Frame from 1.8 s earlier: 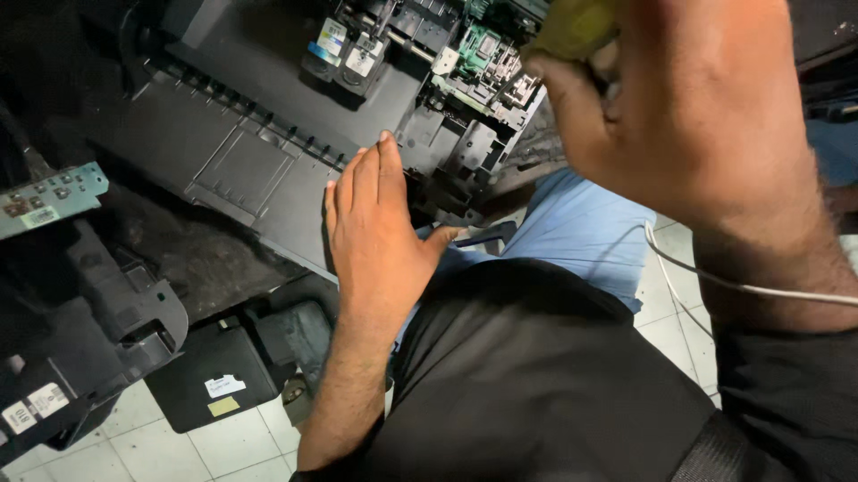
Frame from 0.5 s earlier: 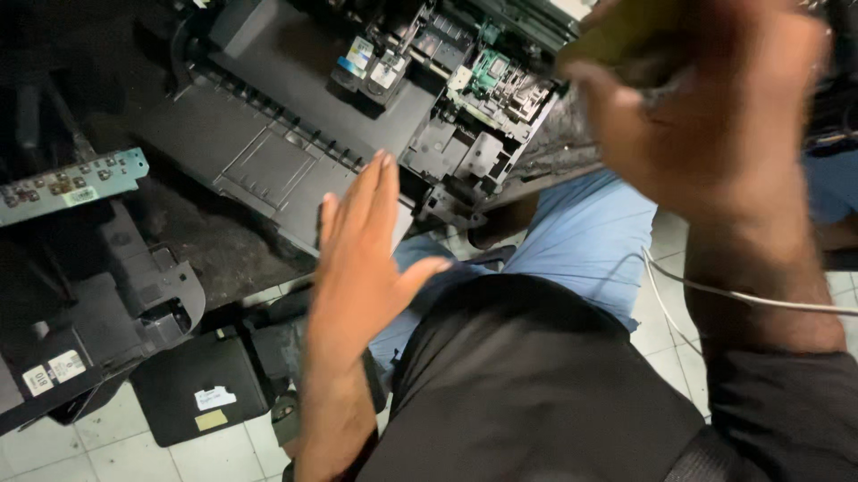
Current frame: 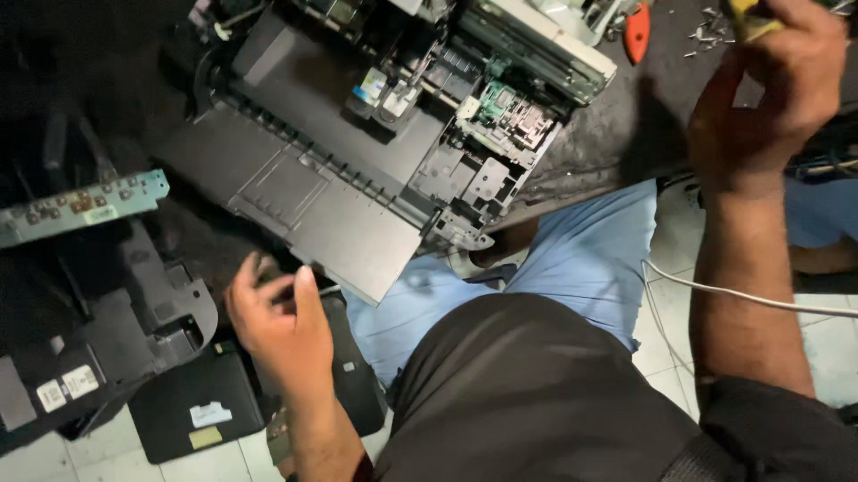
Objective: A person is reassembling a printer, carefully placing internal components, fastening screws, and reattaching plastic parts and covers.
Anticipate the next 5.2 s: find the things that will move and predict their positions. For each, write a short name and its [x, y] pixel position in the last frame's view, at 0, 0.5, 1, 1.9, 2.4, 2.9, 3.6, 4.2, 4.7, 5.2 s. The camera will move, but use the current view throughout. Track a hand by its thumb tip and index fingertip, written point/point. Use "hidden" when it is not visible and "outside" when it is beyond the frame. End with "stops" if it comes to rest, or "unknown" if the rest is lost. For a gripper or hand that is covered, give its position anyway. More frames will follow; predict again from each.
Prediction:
yellow-handled screwdriver: [748, 19] [687, 75] [686, 68] stops
open printer chassis with paper tray: [375, 107] [371, 109] [400, 131] [430, 143] [429, 135] [418, 138] [423, 141] [422, 140] [417, 137] [423, 130]
left hand: [308, 273]/[264, 255] [324, 253]/[334, 268] [325, 264]/[328, 272] [385, 291]/[377, 290] [329, 290]/[330, 293] [337, 328]/[346, 326] [365, 311]/[364, 301] [378, 306]/[382, 309] [379, 322]/[387, 310] [437, 266]/[411, 204]
right hand: [757, 49]/[752, 41] [674, 108]/[689, 89] [637, 143]/[660, 107] [610, 115]/[609, 85] [599, 121]/[604, 83] [599, 121]/[603, 84] [601, 120]/[609, 88] [600, 119]/[608, 87] [598, 118]/[604, 89] [596, 119]/[601, 89]

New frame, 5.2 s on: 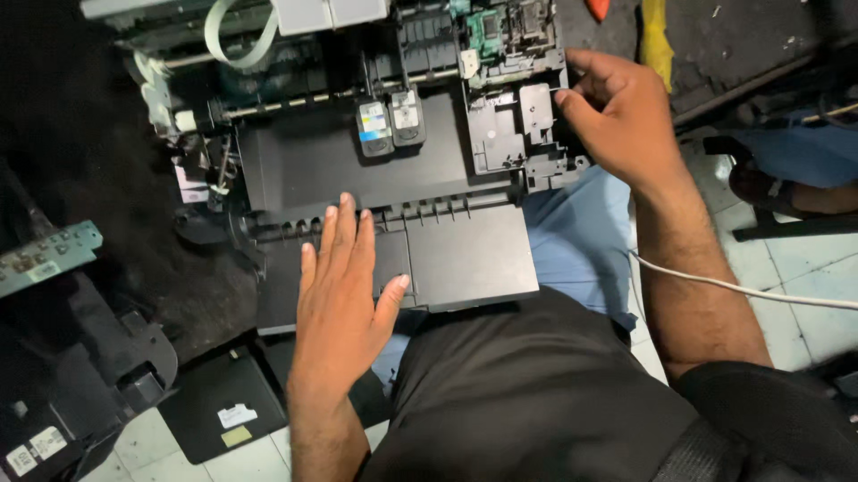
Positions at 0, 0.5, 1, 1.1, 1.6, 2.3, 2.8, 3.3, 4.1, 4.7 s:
left hand: [403, 278]/[368, 217] [411, 288]/[367, 213] [416, 292]/[366, 212] [418, 293]/[366, 213] [415, 294]/[367, 213] [413, 291]/[367, 214] [414, 292]/[368, 214] [414, 287]/[368, 211] stops
right hand: [561, 95]/[563, 59] [562, 96]/[564, 60] [563, 95]/[559, 61] [562, 96]/[562, 59] [558, 12]/[592, 19] [552, 18]/outside outside [553, 9]/outside [592, 79]/[604, 83] [549, 140]/[557, 145]

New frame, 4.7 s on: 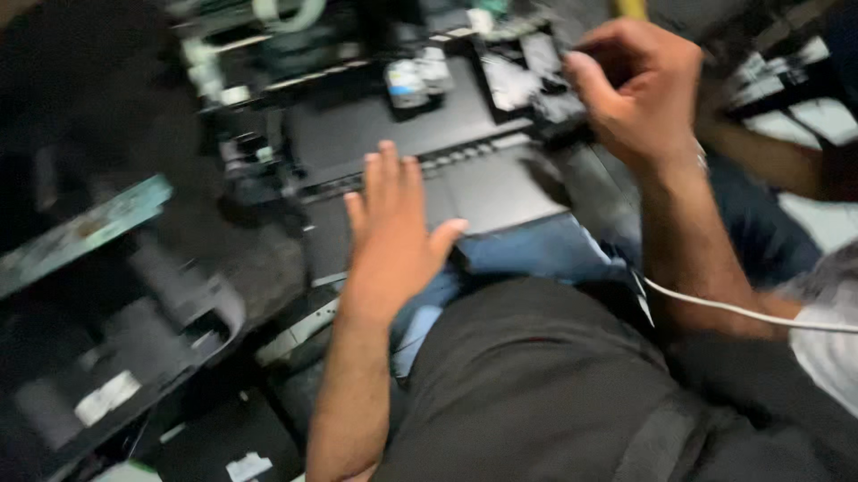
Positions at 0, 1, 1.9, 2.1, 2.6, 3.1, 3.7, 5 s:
left hand: [462, 223]/[410, 162] [469, 225]/[418, 164] [468, 225]/[417, 168] [467, 224]/[417, 168] [470, 224]/[417, 167] [472, 225]/[416, 166] [472, 228]/[415, 171] [462, 254]/[423, 180]
right hand: [572, 59]/[579, 60] [527, 26]/outside [559, 11]/outside [555, 13]/outside [543, 15]/outside [511, 13]/outside [424, 128]/[418, 41] [474, 139]/[455, 31]

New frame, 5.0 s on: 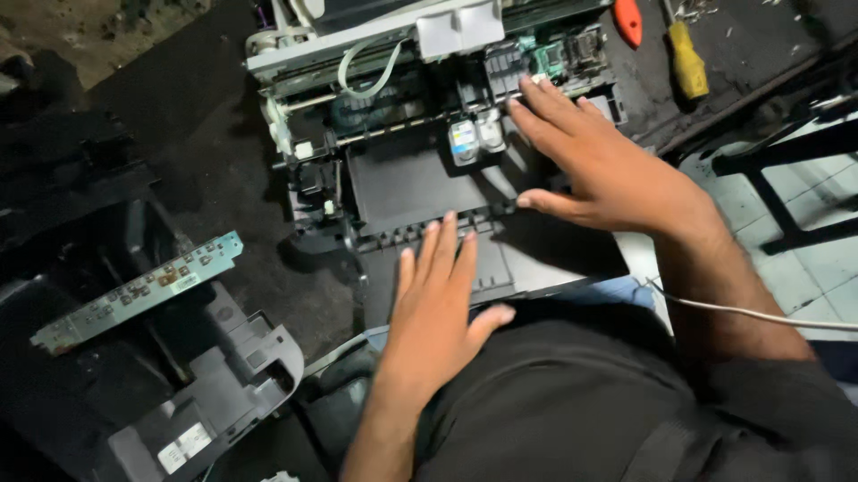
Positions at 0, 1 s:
left hand: [505, 311]/[469, 237] [423, 327]/[394, 242]
right hand: [523, 203]/[509, 105] [586, 174]/[610, 62]

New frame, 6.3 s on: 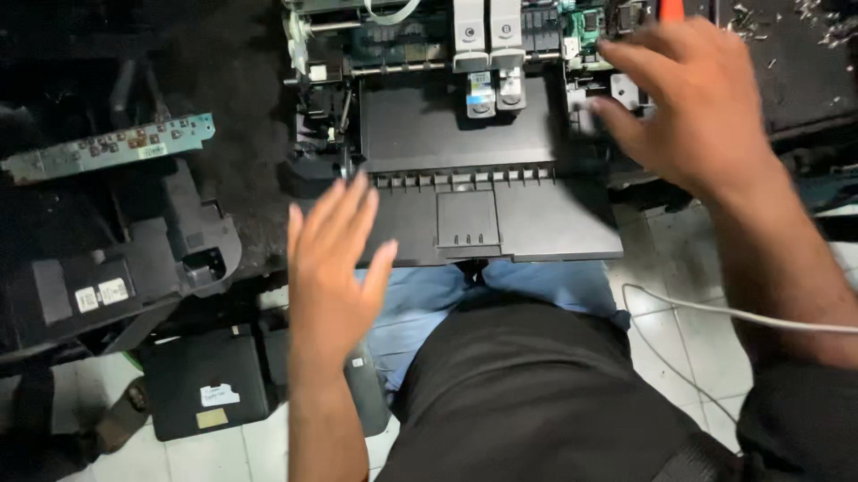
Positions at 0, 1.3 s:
left hand: [395, 245]/[378, 191] [384, 240]/[397, 241]

